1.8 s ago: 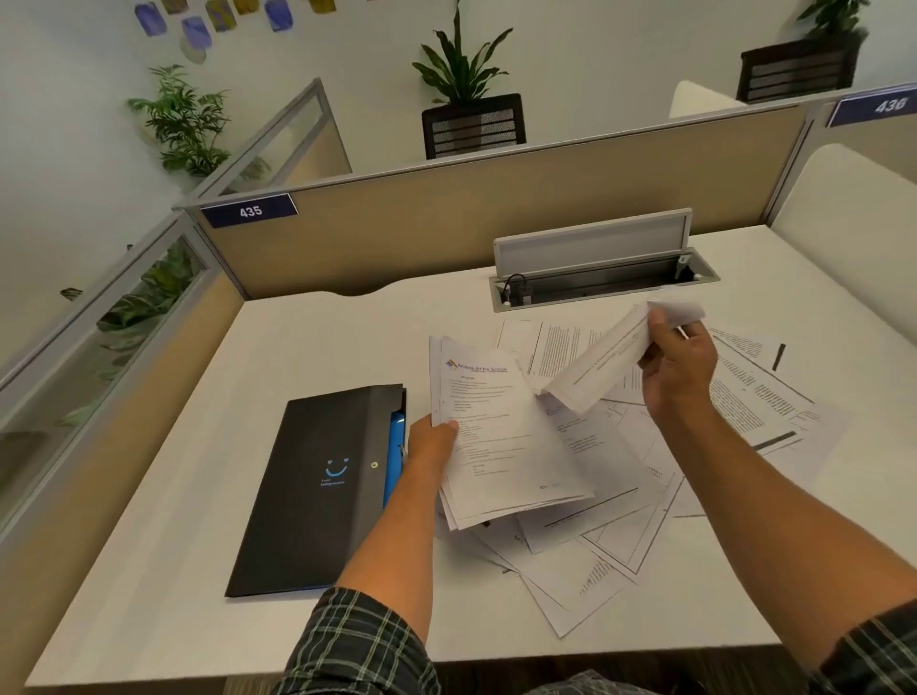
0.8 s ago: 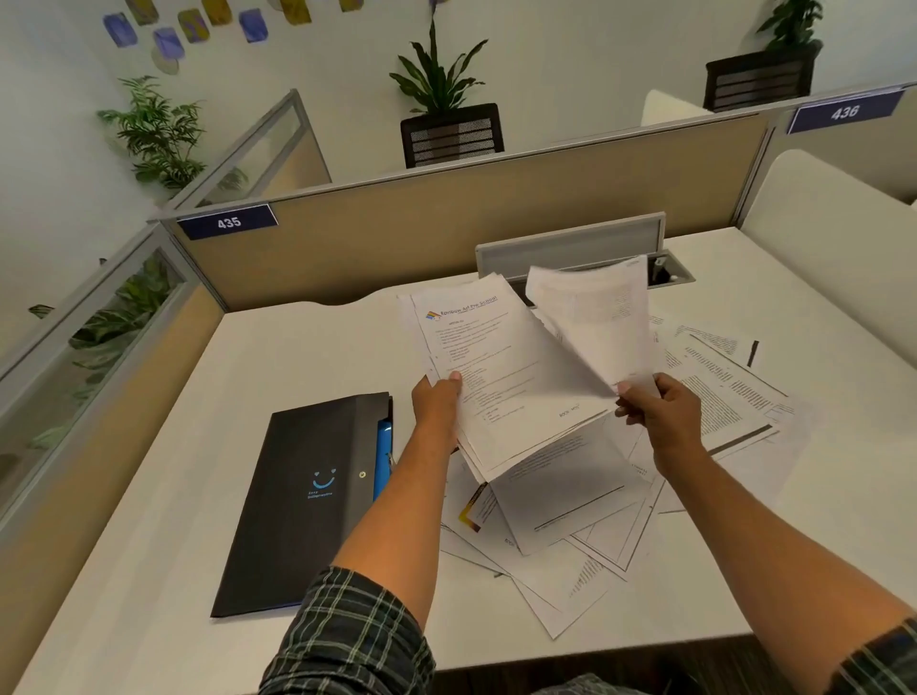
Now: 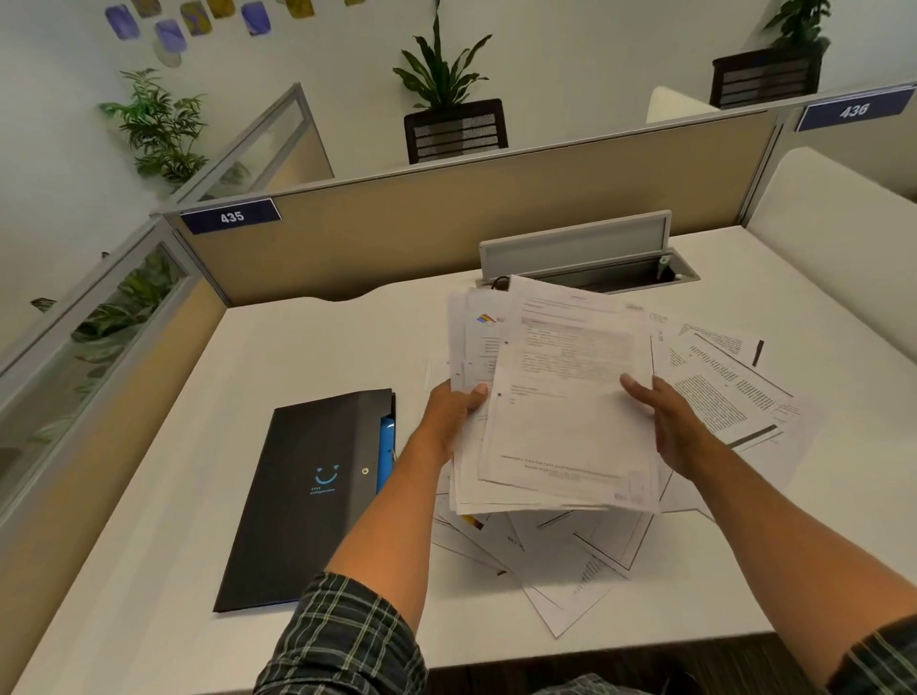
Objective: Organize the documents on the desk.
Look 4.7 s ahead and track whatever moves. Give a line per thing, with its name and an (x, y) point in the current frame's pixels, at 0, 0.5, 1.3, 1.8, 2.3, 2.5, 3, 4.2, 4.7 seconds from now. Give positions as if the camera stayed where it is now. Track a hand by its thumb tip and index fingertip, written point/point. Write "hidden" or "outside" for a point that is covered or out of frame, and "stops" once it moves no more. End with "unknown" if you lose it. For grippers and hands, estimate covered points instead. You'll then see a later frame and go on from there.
stack of printed papers: (552, 404) (564, 375) (575, 387) (597, 433) (601, 437) (604, 434) (605, 433) (604, 436) (611, 426)
printed letter with punched holes: (573, 394) (574, 370) (575, 387) (597, 433) (601, 437) (604, 434) (605, 433) (604, 436) (614, 421)
few sheets with short paragraphs: (552, 524) (552, 524) (552, 524) (552, 524) (524, 450) (525, 436) (517, 431) (432, 369) (519, 397)
left hand: (488, 386)/(483, 378) (536, 377)/(524, 377) (507, 409)/(492, 408) (515, 434)/(477, 436) (494, 425)/(485, 423) (482, 404)/(485, 414) (464, 396)/(465, 405) (407, 404)/(391, 402) (470, 405)/(465, 398)
right hand: (623, 381)/(620, 372) (591, 384)/(605, 353) (602, 395)/(610, 388) (628, 439)/(632, 427) (632, 440)/(633, 430) (635, 441)/(637, 429) (637, 442)/(642, 432) (638, 442)/(644, 432) (628, 435)/(633, 423)

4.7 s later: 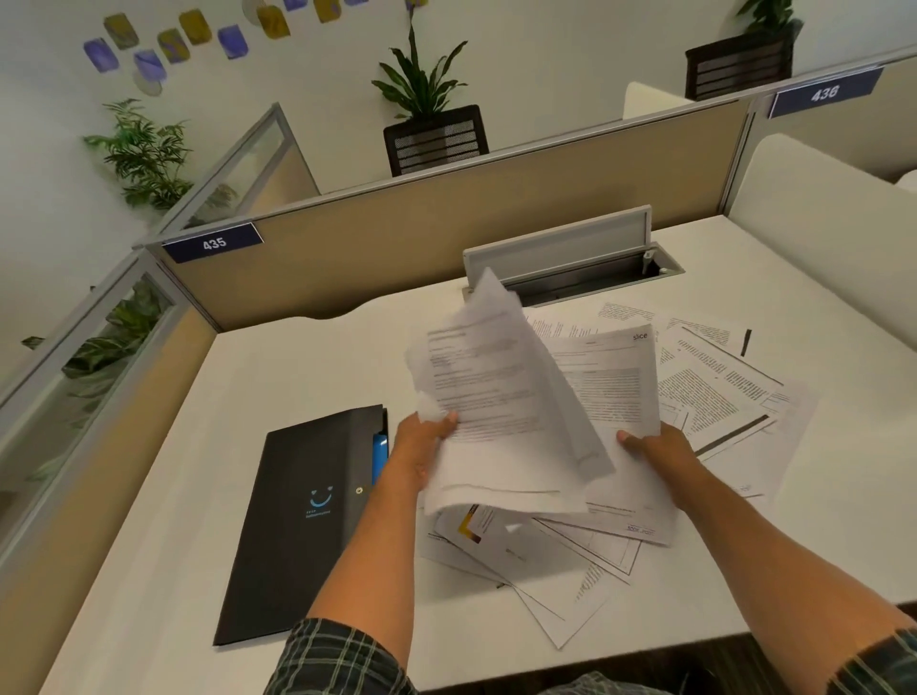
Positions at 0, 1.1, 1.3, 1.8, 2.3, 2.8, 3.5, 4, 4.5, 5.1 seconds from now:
stack of printed papers: (602, 427) (569, 456) (559, 434) (526, 384) (536, 387) (518, 406) (491, 439) (496, 445) (507, 453) (520, 408)
few sheets with short paragraphs: (502, 408) (596, 455) (600, 431) (583, 347) (536, 321) (517, 283) (486, 346) (483, 353) hidden hidden
single-column text sheet: (570, 327) (570, 327) (570, 327) (570, 327) (570, 327) (570, 327) (577, 340) (537, 342) (502, 426) (514, 407)
left hand: (458, 416)/(455, 410) (492, 441)/(511, 445) (492, 421)/(501, 433) (497, 421)/(494, 387) (511, 412)/(500, 382) (497, 422)/(487, 407) (471, 453)/(459, 434) (481, 452)/(435, 412) (472, 432)/(476, 434) (468, 408)/(467, 390)
right hand: (619, 435)/(624, 423) (610, 435)/(598, 423) (620, 377)/(602, 371) (574, 394)/(568, 365) (568, 392)/(567, 363) (571, 351)/(553, 363) (619, 396)/(617, 386) (579, 360)/(590, 371) (478, 485)/(492, 478) (566, 390)/(562, 379)

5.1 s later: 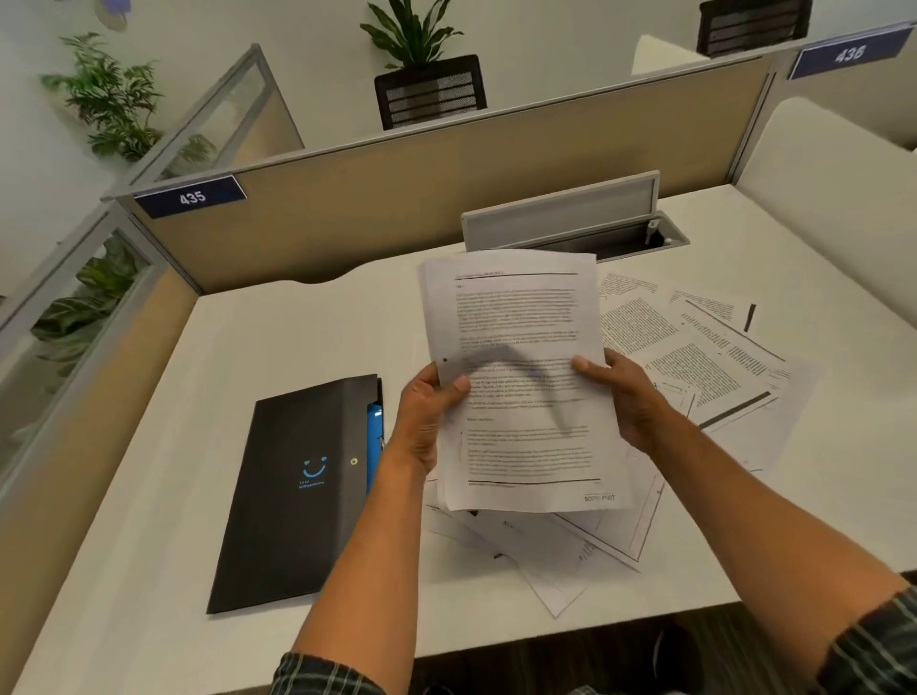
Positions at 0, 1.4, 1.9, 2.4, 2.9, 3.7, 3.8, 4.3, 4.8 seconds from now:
stack of printed papers: (524, 381) (679, 376) (737, 406) (719, 413) (637, 391) (587, 370) (587, 386) (654, 359) (674, 358)
single-column text sheet: (527, 381) (697, 375) (761, 403) (746, 415) (669, 400) hidden hidden hidden hidden
sheet with printed table: (630, 509) (630, 509) (631, 456) (578, 376) (577, 353) (628, 380) (623, 395) (679, 359) (698, 355)
sheet with black and yellow stripe: (523, 537) (523, 537) (523, 537) (523, 537) (523, 537) (523, 537) (523, 537) (523, 537) (574, 482)
left hand: (471, 381)/(469, 361) (537, 417)/(524, 428) (580, 456)/(524, 419) (509, 388)/(502, 382) (522, 379)/(516, 373) (550, 400)/(543, 366) (552, 424)/(548, 386) (527, 458)/(485, 422) (519, 445)/(497, 428)
right hand: (573, 363)/(567, 352) (689, 406)/(702, 391) (753, 432)/(768, 422) (741, 435)/(752, 421) (658, 408)/(661, 390) (627, 398)/(633, 355) (626, 417)/(628, 375) (683, 378)/(687, 375) (696, 379)/(705, 369)

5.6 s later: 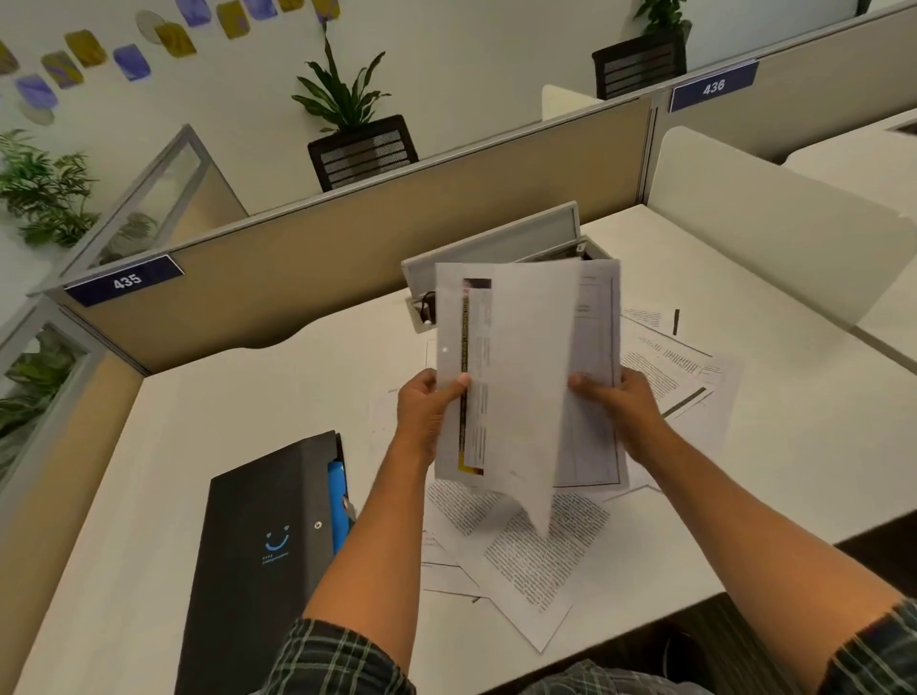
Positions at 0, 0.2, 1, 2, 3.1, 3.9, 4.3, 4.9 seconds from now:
stack of printed papers: (573, 378) (513, 383) (503, 395) (490, 456) (486, 414) (459, 424) (442, 432) (444, 448)
sheet with black and yellow stripe: (502, 384) (518, 381) (539, 372) (507, 443) hidden hidden hidden hidden
two-column sheet with black bar: (652, 375) (652, 375) (652, 375) (604, 360) (488, 413) (418, 420) (404, 429) (414, 441)
left hand: (468, 379)/(459, 384) (468, 387)/(441, 387) (483, 413)/(471, 401) (463, 468)/(409, 426) (445, 415)/(400, 372) (421, 439)/(420, 456) (416, 453)/(411, 446) (421, 459)/(412, 451)
right hand: (573, 383)/(577, 376) (563, 367)/(546, 375) (532, 387)/(535, 387) (623, 418)/(613, 410) (520, 387)/(521, 365) (509, 375)/(509, 372) (533, 406)/(539, 375) (540, 399)/(546, 395)

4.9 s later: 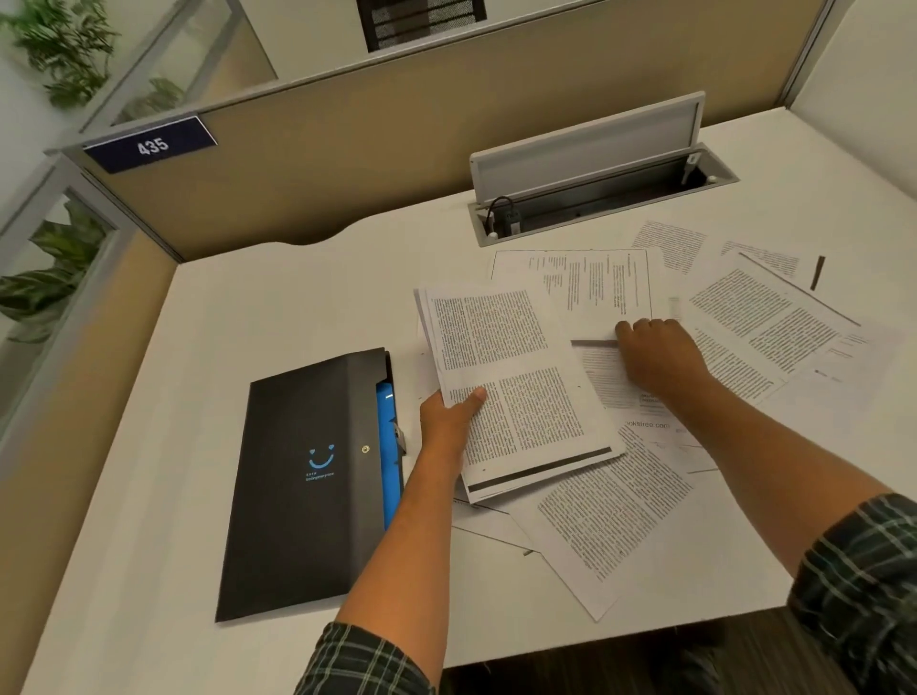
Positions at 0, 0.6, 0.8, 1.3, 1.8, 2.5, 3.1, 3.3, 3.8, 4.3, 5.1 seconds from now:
stack of printed papers: (512, 384) (509, 380) (511, 387) (565, 359) (574, 302) (540, 347) (526, 390) (527, 389) (534, 402) (527, 406) (539, 391)
sheet with thin border: (587, 287) (618, 236) (560, 301) (600, 337) (609, 300) (560, 347) (544, 392) (544, 392) (549, 404) (540, 407) (507, 355)
article sheet with gray photo: (633, 398) (633, 398) (633, 398) (633, 398) (633, 398) (633, 398) (652, 371) (650, 373) (643, 364) (663, 277) (605, 416)
left hand: (484, 393)/(474, 382) (483, 391)/(474, 379) (495, 381)/(484, 367) (510, 355)/(510, 344) (542, 341)/(510, 318) (511, 355)/(494, 356) (502, 385)/(477, 386) (500, 387)/(473, 388) (502, 397)/(484, 394) (491, 400)/(473, 393) (514, 383)/(481, 385)
right hand: (630, 341)/(636, 338) (643, 308)/(632, 306) (533, 383)/(523, 373) (610, 336)/(600, 328) (608, 331)/(616, 294) (645, 400)/(713, 376) (654, 392)/(706, 370) (657, 387)/(696, 372) (649, 382)/(694, 366) (668, 262)/(667, 272) (617, 367)/(607, 369)

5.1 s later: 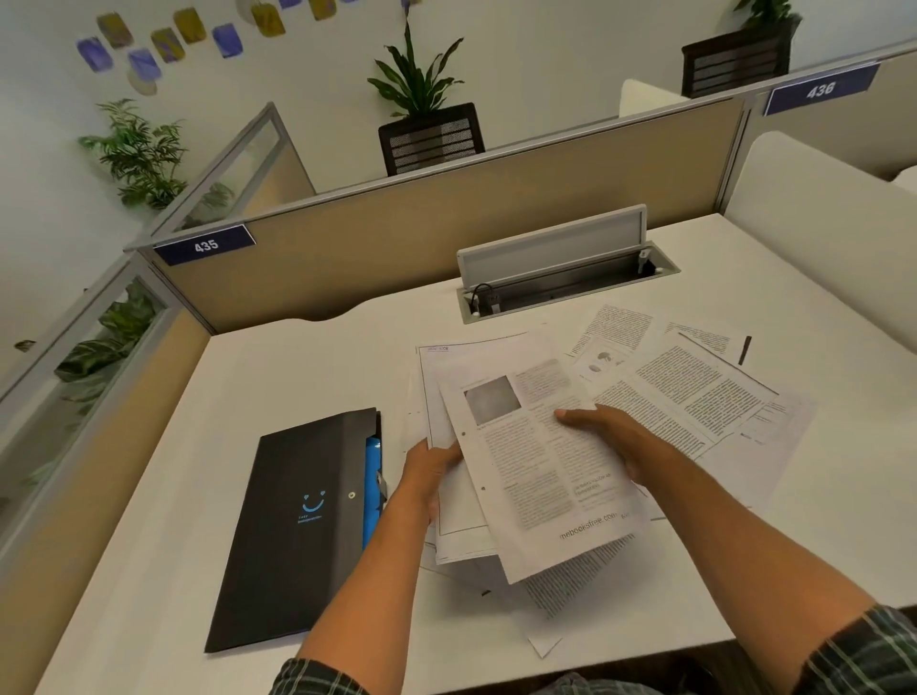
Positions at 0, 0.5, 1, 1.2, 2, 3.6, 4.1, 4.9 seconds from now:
stack of printed papers: (499, 444) (513, 383) (533, 410) (527, 418) (489, 439) (508, 446) stops
sheet with thin border: (458, 408) (500, 318) hidden hidden hidden hidden hidden hidden
article sheet with gray photo: (542, 461) (534, 413) (552, 419) (542, 419) (499, 437) (509, 439) (505, 449) (444, 425)
two-column sheet with header line: (676, 398) (676, 398) (676, 398) (676, 398) (676, 402) (686, 411) (583, 365) (542, 443)
left hand: (474, 435)/(452, 439) (491, 409)/(475, 393) (502, 433)/(490, 419) (498, 412)/(489, 414) (457, 431)/(446, 434) (470, 438)/(463, 438) (466, 443)/(456, 446) (471, 432)/(466, 434)
right hand: (553, 422)/(554, 426) (544, 408)/(547, 380) (558, 434)/(560, 412) (575, 450)/(592, 408) (627, 456)/(621, 427) (602, 454)/(587, 406) (537, 400)/(553, 409) (567, 403)/(615, 387)

